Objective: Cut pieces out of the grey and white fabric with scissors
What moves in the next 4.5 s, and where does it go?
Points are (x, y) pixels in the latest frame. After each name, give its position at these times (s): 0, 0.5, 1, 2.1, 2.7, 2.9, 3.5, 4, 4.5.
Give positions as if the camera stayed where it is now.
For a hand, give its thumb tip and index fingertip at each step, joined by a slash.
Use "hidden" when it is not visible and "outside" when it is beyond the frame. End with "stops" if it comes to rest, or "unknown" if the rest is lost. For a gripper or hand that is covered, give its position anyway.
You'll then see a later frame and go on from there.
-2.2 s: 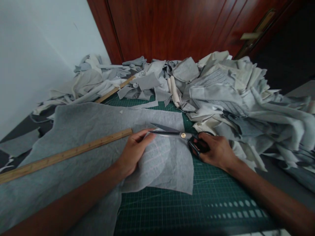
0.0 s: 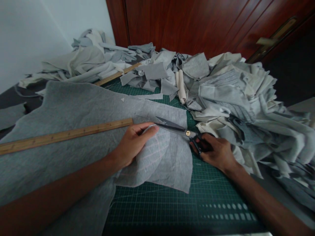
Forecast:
right hand: (197, 145)/(200, 145) (198, 146)/(200, 146) (203, 146)/(201, 145) (197, 145)/(202, 145) (201, 146)/(201, 145) (203, 146)/(202, 145) (206, 145)/(204, 147) (198, 145)/(203, 145) (199, 146)/(200, 147)

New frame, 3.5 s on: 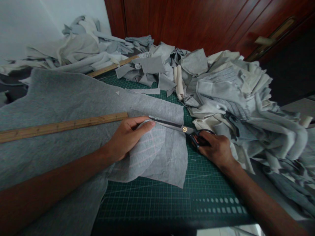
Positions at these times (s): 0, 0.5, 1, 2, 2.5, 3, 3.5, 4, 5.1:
left hand: (156, 125)/(155, 131) (156, 124)/(156, 128) (155, 125)/(157, 124) (156, 124)/(156, 130) (156, 124)/(154, 133) (156, 125)/(156, 131) (155, 126)/(155, 135) (157, 125)/(155, 136) (155, 127)/(153, 137)
right hand: (201, 142)/(200, 143) (193, 142)/(198, 141) (194, 142)/(195, 143) (194, 141)/(197, 142) (194, 141)/(197, 143) (194, 141)/(197, 144) (196, 142)/(198, 145) (195, 142)/(198, 144) (198, 143)/(199, 144)

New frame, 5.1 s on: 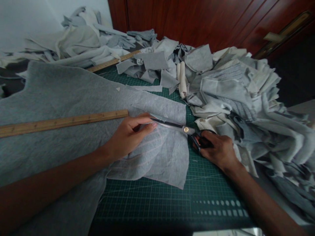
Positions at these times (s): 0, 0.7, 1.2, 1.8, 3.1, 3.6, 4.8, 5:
left hand: (156, 126)/(154, 136) (157, 125)/(162, 126) (156, 125)/(156, 135) (157, 124)/(160, 128) (156, 124)/(157, 132) (156, 124)/(159, 130) (158, 128)/(157, 136) (158, 130)/(158, 138)
right hand: (200, 143)/(201, 144) (195, 144)/(198, 141) (202, 144)/(199, 142) (189, 142)/(199, 142) (192, 143)/(198, 143) (196, 144)/(199, 143) (192, 145)/(198, 144) (196, 145)/(200, 144)

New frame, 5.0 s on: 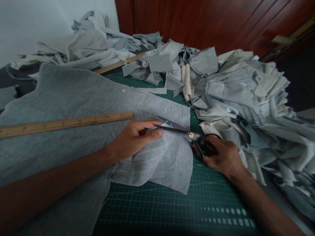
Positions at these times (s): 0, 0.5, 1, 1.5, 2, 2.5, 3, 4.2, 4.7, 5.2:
left hand: (163, 132)/(163, 141) (163, 133)/(163, 140) (163, 132)/(160, 140) (164, 132)/(161, 141) (166, 135)/(165, 137) (166, 137)/(167, 134) (165, 137)/(167, 137) (162, 134)/(160, 140) (163, 132)/(162, 134) (162, 134)/(163, 134)
right hand: (201, 149)/(205, 148) (210, 150)/(207, 149) (209, 148)/(205, 148) (203, 149)/(205, 148) (207, 150)/(206, 149) (206, 148)/(206, 149) (211, 153)/(208, 151) (208, 151)/(206, 150) (203, 150)/(204, 149) (205, 153)/(204, 150)

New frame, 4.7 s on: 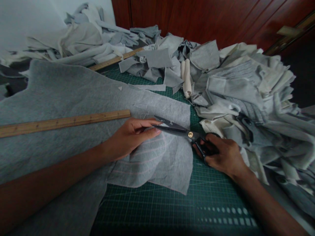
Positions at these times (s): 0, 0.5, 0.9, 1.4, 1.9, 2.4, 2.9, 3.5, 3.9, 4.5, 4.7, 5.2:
black-handled tailor's scissors: (190, 134) (190, 135) (191, 134) (191, 134) (196, 131) (190, 133) (191, 133) (194, 129) (191, 133) (192, 133) (192, 132) (195, 131)
left hand: (161, 131)/(161, 133) (160, 133)/(161, 133) (160, 132)/(159, 139) (160, 132)/(160, 138) (160, 129)/(161, 133) (162, 132)/(163, 134) (161, 134)/(163, 135) (164, 134)/(164, 132) (162, 133)/(163, 132) (162, 136)/(164, 130) (162, 136)/(162, 135) (164, 133)/(163, 131)
right hand: (204, 149)/(204, 147) (205, 152)/(204, 149) (206, 148)/(204, 149) (207, 149)/(204, 149) (199, 145)/(207, 147) (206, 149)/(205, 146) (210, 149)/(208, 149) (203, 145)/(207, 146) (208, 147)/(207, 147) (209, 147)/(210, 149) (212, 148)/(210, 148) (205, 145)/(208, 146)

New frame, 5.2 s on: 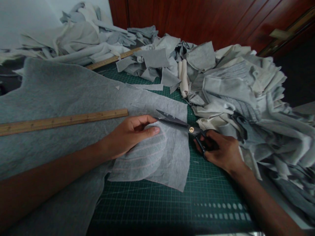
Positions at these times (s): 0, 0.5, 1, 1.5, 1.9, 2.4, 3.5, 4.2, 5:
right hand: (202, 144)/(204, 144) (204, 145)/(202, 145) (205, 148)/(203, 147) (208, 148)/(206, 148) (197, 143)/(203, 144) (205, 146)/(204, 146) (208, 144)/(207, 147) (208, 147)/(204, 146) (200, 145)/(202, 147)

